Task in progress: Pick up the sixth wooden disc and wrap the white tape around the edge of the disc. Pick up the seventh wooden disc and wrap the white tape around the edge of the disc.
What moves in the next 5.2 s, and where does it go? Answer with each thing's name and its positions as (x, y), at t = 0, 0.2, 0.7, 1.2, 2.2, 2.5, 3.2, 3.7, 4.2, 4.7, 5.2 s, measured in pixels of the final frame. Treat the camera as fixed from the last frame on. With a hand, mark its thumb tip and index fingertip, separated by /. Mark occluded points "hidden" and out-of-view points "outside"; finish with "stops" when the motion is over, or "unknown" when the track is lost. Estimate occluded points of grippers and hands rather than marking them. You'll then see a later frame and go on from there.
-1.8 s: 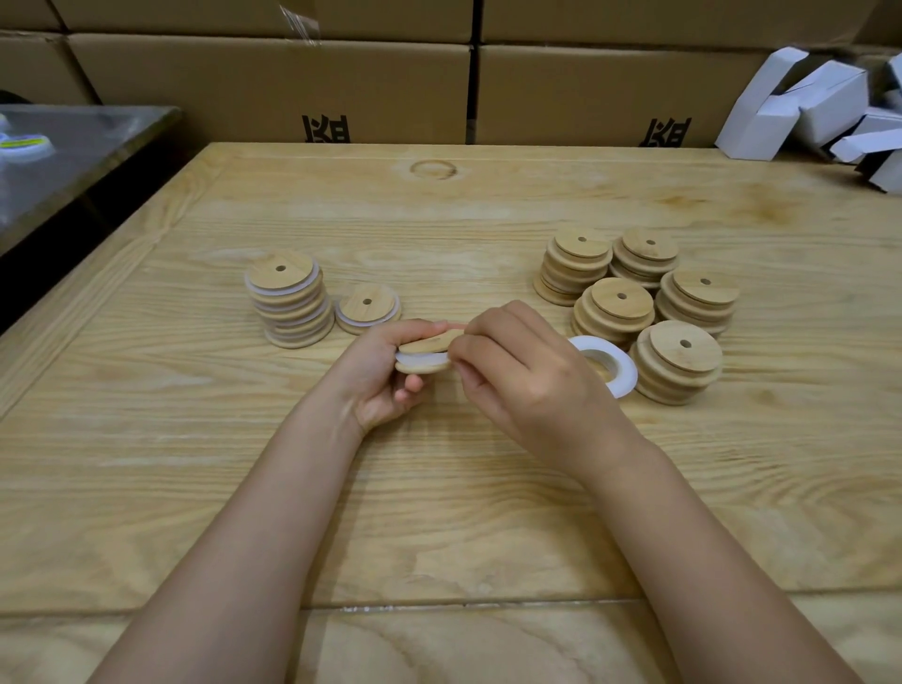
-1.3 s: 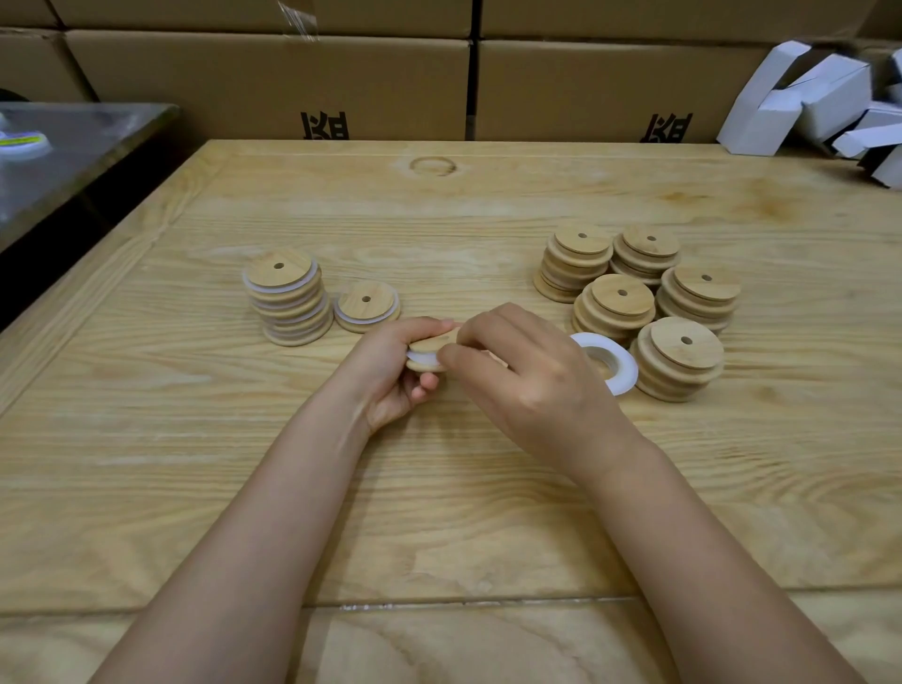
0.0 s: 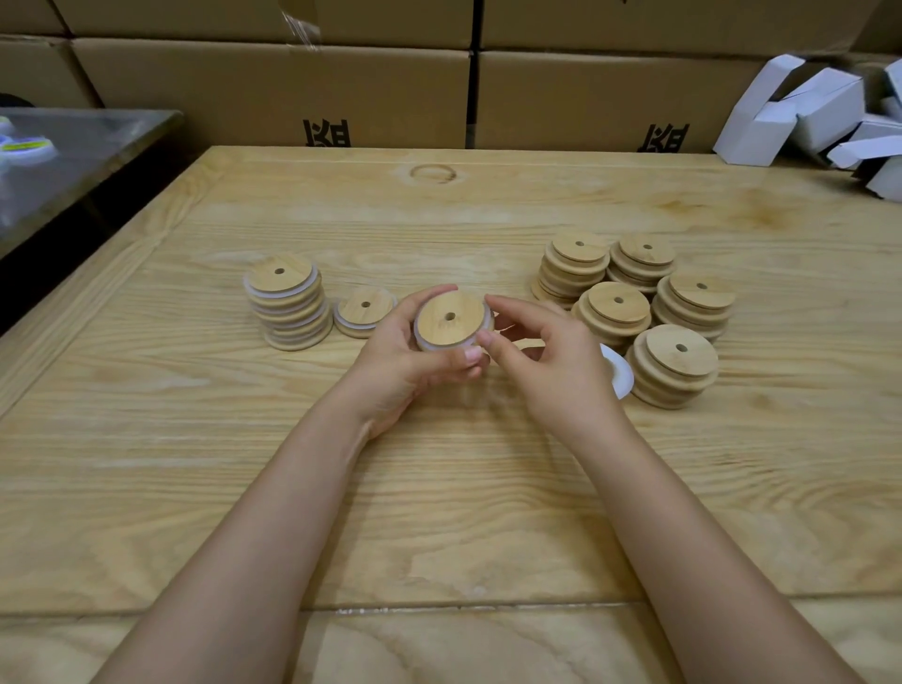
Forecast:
wooden disc with white rim: (451, 320) (424, 310) (384, 313) (374, 303) (362, 296) stops
wooden disc with center hole: (617, 303) (617, 303) (617, 303) (617, 303) (612, 309) (608, 307) (469, 332) (459, 330) stops
translucent white tape ring: hidden hidden hidden hidden hidden hidden hidden hidden (579, 366) (581, 359) (571, 322)
left hand: (484, 360)/(464, 292) (460, 326)/(422, 285) (419, 323)/(348, 280) (387, 318)/(372, 298) (395, 306)/(402, 292) (397, 306)/(404, 289) (454, 315)/(461, 297) (451, 320)/(453, 296) (449, 321)/(453, 298) (447, 321)/(451, 299) (442, 316)/(448, 295)
right hand: (478, 327)/(481, 291) (471, 332)/(465, 312) (421, 395)/(428, 380) (413, 401)/(400, 362) (588, 324)/(629, 313) (585, 330)/(624, 289) (454, 363)/(473, 298) (561, 349)/(525, 311) (598, 357)/(574, 339) (615, 356)/(586, 344) (590, 295)/(583, 295)

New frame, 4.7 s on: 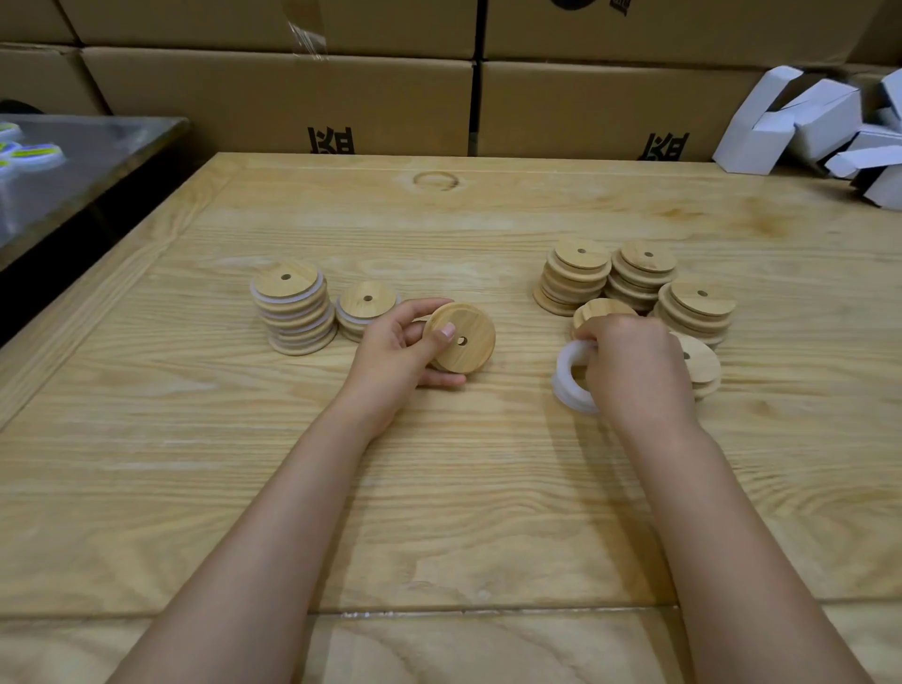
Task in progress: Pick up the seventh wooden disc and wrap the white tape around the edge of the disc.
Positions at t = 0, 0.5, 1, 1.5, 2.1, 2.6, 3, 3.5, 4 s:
wooden disc with center hole: (459, 338) (459, 335) (481, 346) (486, 354) (487, 357) (484, 344) (477, 331) (464, 328) (481, 324)
translucent white tape ring: (584, 365) (574, 329) (500, 353) (496, 352) (487, 357) (484, 351) (478, 335) (464, 330) (480, 328)
left hand: (450, 327)/(454, 305) (446, 322)/(452, 301) (457, 336)/(462, 326) (471, 328)/(475, 333) (469, 333)/(466, 336) (466, 328)/(453, 333) (452, 318)/(442, 325) (429, 312)/(427, 323) (461, 324)/(457, 292)
right hand: (617, 362)/(588, 350) (593, 302)/(585, 302) (512, 321)/(511, 326) (503, 316)/(504, 317) (509, 322)/(506, 323) (514, 321)/(505, 320) (503, 320)/(506, 318) (494, 323)/(500, 326) (508, 318)/(512, 315)

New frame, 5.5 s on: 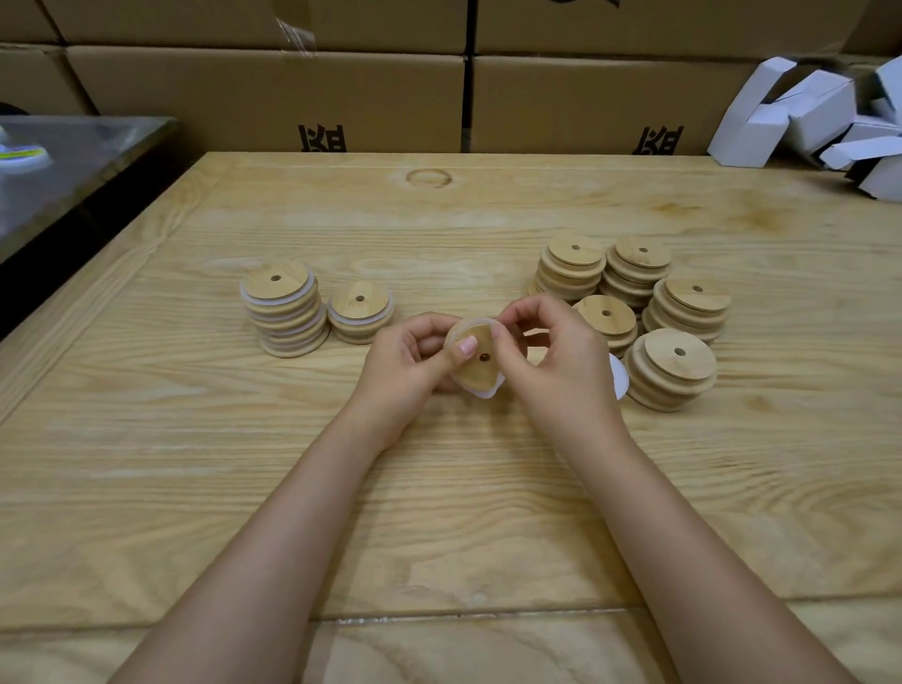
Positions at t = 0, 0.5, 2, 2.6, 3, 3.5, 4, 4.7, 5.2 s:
wooden disc with center hole: (479, 355) (464, 328) (455, 337) (469, 350) (459, 330) (462, 338) (449, 337) (368, 293) (365, 297)
translucent white tape ring: (478, 357) (465, 333) (458, 341) (469, 350) (459, 333) (462, 340) (449, 339) (368, 293) (365, 297)
left hand: (474, 343)/(477, 331) (451, 330)/(452, 306) (461, 335)/(455, 310) (478, 344)/(474, 324) (455, 328)/(452, 302) (456, 328)/(456, 306) (435, 309)/(453, 298) (405, 296)/(352, 263) (391, 309)/(352, 280)
right hand: (494, 327)/(497, 327) (498, 326)/(495, 327) (485, 332)/(487, 334) (488, 333)/(489, 330) (496, 330)/(493, 330) (491, 324)/(493, 327) (483, 329)/(474, 312) (475, 342)/(465, 341) (469, 350)/(456, 354)

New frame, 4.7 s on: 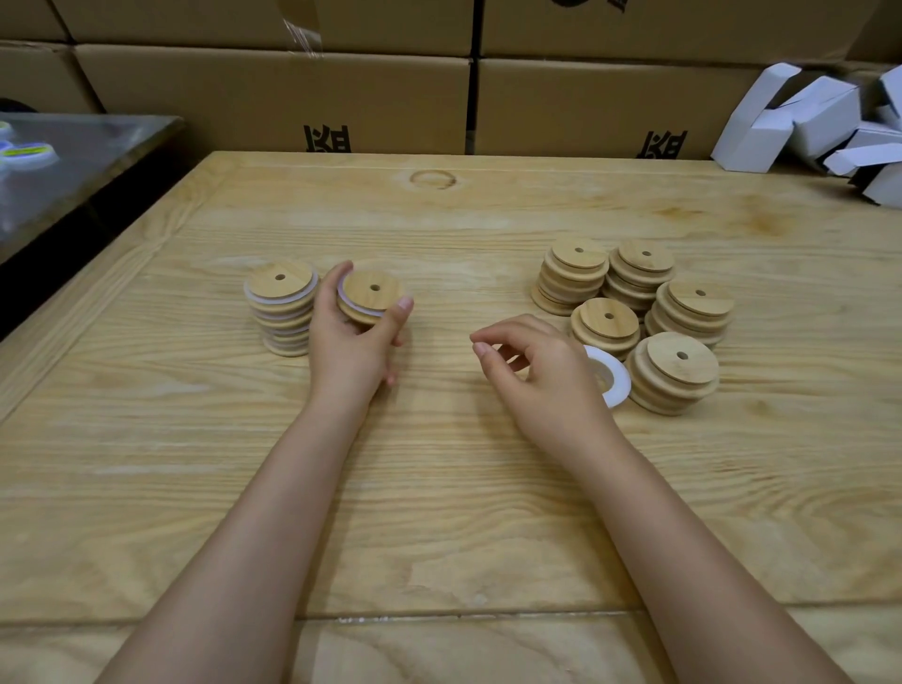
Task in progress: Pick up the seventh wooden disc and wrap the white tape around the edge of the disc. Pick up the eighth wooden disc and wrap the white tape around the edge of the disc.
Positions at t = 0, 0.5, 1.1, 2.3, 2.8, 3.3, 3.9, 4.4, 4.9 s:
wooden disc with center hole: (607, 319) (607, 319) (607, 319) (605, 319) (508, 308) (470, 317) (470, 336) (468, 334) (472, 342)
translucent white tape ring: hidden hidden hidden hidden hidden hidden (580, 373) (580, 363) (494, 330)
left hand: (409, 297)/(356, 262) (394, 309)/(356, 280) (387, 308)/(320, 268) (391, 306)/(411, 297) (425, 295)/(456, 310) (438, 322)/(460, 324) (437, 324)/(457, 326) (438, 314)/(458, 297) (460, 329)/(466, 306)
right hand: (478, 343)/(468, 342) (471, 351)/(459, 355) (458, 364)/(447, 369) (538, 343)/(585, 341) (483, 341)/(501, 325) (455, 383)/(451, 345) (583, 355)/(566, 332) (601, 347)/(571, 328) (517, 315)/(517, 308)

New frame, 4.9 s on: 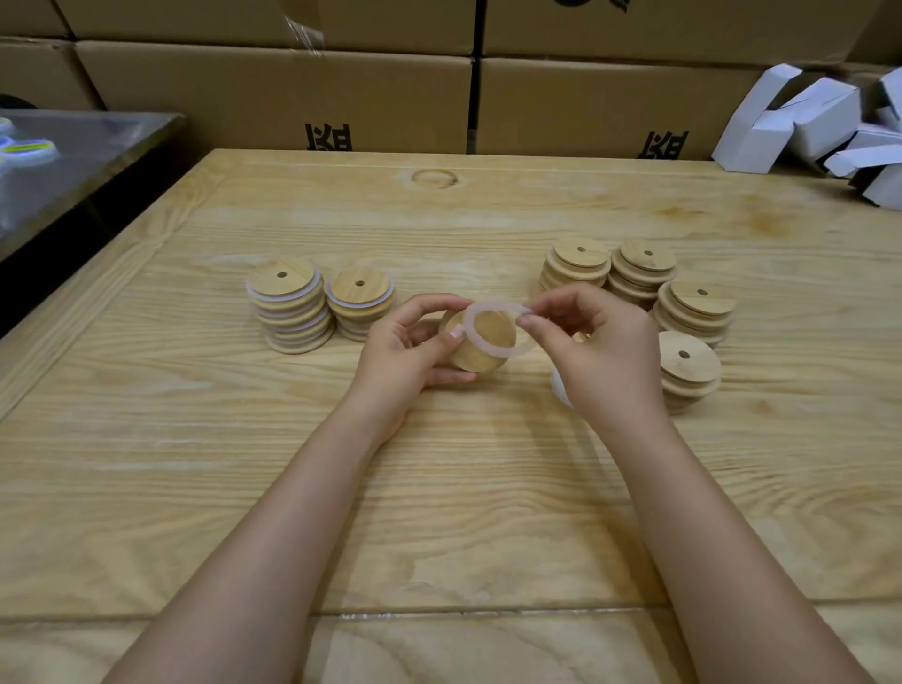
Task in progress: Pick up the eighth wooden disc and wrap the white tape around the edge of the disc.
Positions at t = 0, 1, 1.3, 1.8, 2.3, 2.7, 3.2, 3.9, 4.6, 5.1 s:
wooden disc with center hole: (475, 340) (486, 339) (486, 339) (485, 338) (484, 339) (474, 329) (465, 322) (471, 351) (464, 330) (469, 343)
translucent white tape ring: (498, 329) (488, 337) (487, 337) (486, 338) (487, 343) (474, 331) (465, 325) (471, 355) (467, 335) (471, 349)
left hand: (462, 328)/(469, 304) (454, 319)/(450, 328) (450, 319)/(447, 326) (449, 317)/(443, 326) (462, 323)/(449, 326) (454, 317)/(464, 311) (438, 307)/(457, 304) (477, 333)/(488, 325) (457, 317)/(466, 301) (484, 344)/(480, 311)
right hand: (520, 314)/(521, 307) (513, 312)/(514, 314) (513, 312)/(513, 316) (512, 313)/(514, 315) (512, 316)/(513, 316) (501, 322)/(506, 322) (501, 318)/(505, 323) (496, 330)/(493, 328) (498, 323)/(500, 326) (502, 330)/(497, 326)

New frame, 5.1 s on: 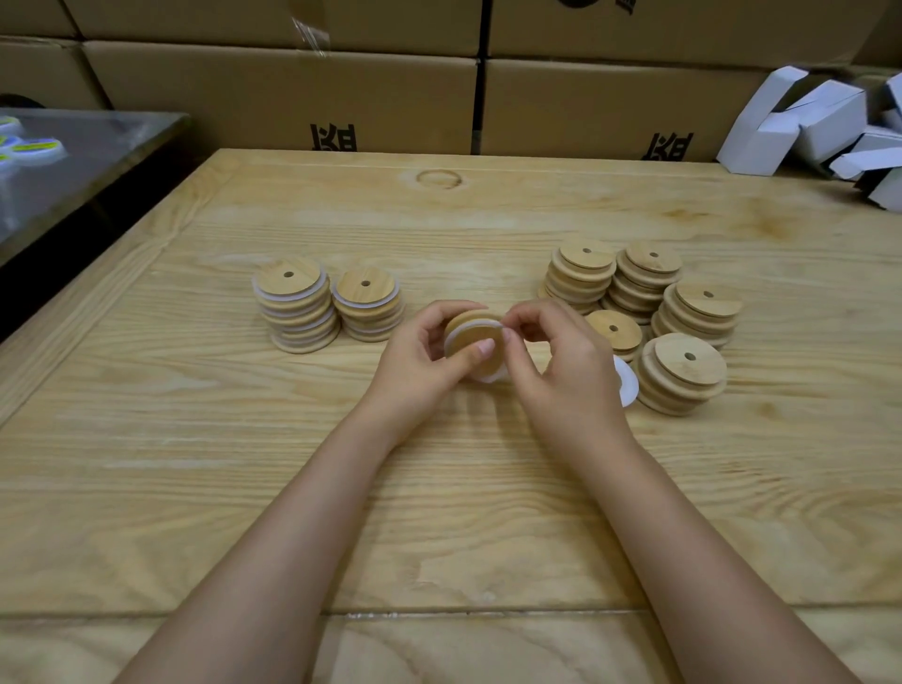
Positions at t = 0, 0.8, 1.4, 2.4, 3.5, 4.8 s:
wooden disc with center hole: (476, 344) (472, 332) (484, 365) (471, 338) (461, 312) (366, 279)
translucent white tape ring: (476, 350) (474, 336) (484, 368) (472, 338) (461, 312) (366, 281)
left hand: (490, 345)/(485, 312) (471, 330)/(468, 305) (486, 347)/(494, 328) (459, 321)/(466, 304) (496, 345)/(440, 282) (367, 306)/(377, 273)
right hand: (508, 331)/(503, 327) (505, 320)/(507, 325) (499, 336)/(501, 335) (500, 326)/(495, 319) (495, 325)/(495, 285) (467, 347)/(446, 352)

